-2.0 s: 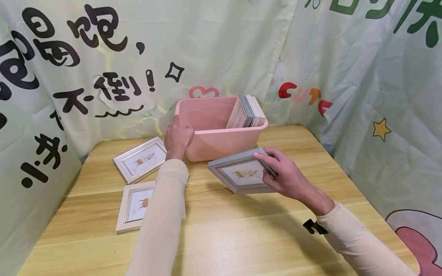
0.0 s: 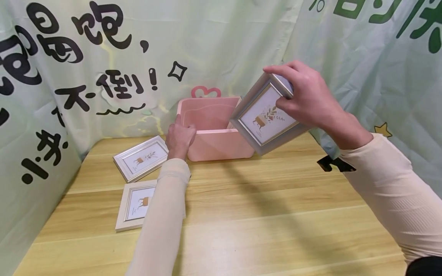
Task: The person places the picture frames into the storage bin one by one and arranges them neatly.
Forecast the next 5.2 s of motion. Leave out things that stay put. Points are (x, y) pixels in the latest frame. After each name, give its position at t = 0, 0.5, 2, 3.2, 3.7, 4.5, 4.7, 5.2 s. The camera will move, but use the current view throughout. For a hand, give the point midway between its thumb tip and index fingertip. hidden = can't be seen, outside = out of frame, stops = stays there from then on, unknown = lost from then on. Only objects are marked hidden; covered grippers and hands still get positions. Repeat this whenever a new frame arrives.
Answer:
gray picture frame: (269, 115) (262, 99) (246, 96) (240, 109) (238, 112) (234, 118) (233, 119) (233, 121)
right hand: (278, 83) (275, 63) (257, 66) (250, 83) (247, 87) (242, 94) (240, 97) (240, 103)

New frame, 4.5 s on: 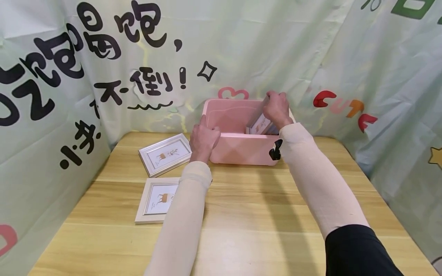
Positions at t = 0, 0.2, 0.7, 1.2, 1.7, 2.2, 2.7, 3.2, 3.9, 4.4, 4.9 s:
left hand: (213, 121) (213, 121) (214, 122) (213, 121) (213, 121) (213, 120) (214, 119) (208, 142) (210, 207) (199, 214) (198, 215)
right hand: (272, 98) (270, 101) (269, 107) (268, 107) (275, 108) (288, 119) (292, 127) stops

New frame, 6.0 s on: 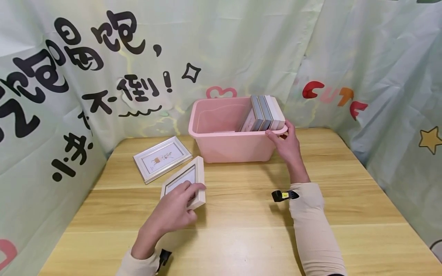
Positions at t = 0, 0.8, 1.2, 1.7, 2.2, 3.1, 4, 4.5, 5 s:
cream picture frame: (182, 186) (183, 185) (176, 186) (172, 186) (174, 187) (174, 175) (184, 126) (204, 103) (224, 92)
left hand: (200, 202) (189, 192) (177, 191) (176, 179) (175, 161) (175, 144) (182, 85) (204, 62) (220, 54)

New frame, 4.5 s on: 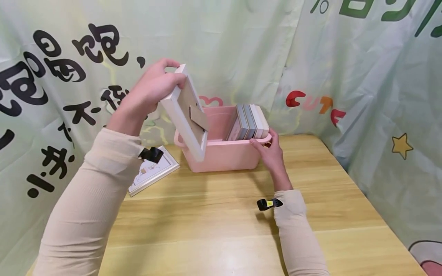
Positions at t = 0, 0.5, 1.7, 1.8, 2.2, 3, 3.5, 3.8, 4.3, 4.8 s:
cream picture frame: (186, 113) (207, 102) (219, 116) (220, 125) (223, 126) (228, 129) stops
left hand: (185, 73) (202, 66) (220, 92) (220, 93) (225, 104) (233, 115) (235, 114) (228, 109) (204, 100) (168, 111)

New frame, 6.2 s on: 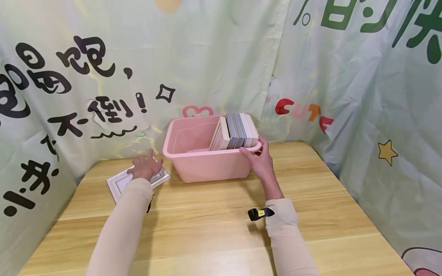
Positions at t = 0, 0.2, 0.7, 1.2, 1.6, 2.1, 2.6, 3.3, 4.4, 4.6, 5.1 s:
white picture frame: (138, 179) (138, 179) (137, 181) (137, 182) (136, 182) (133, 183) (130, 181) (129, 179) (126, 177) (128, 176) (128, 170)
left hand: (159, 153) (162, 157) (168, 165) (168, 170) (166, 171) (164, 171) (165, 169) (159, 167) (154, 161) (155, 159) (152, 152)

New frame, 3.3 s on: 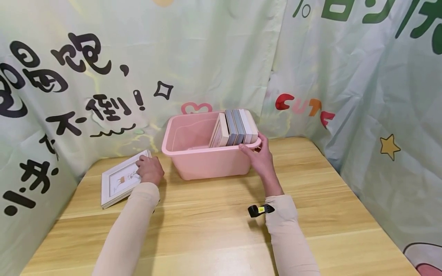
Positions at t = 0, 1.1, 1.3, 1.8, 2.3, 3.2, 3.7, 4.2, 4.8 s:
white picture frame: (128, 178) (125, 176) (127, 174) (127, 168) (131, 164) (129, 164) (124, 163) (123, 156) (119, 137)
left hand: (159, 165) (154, 159) (154, 156) (151, 150) (149, 144) (133, 135) (123, 137) (121, 130) (115, 105)

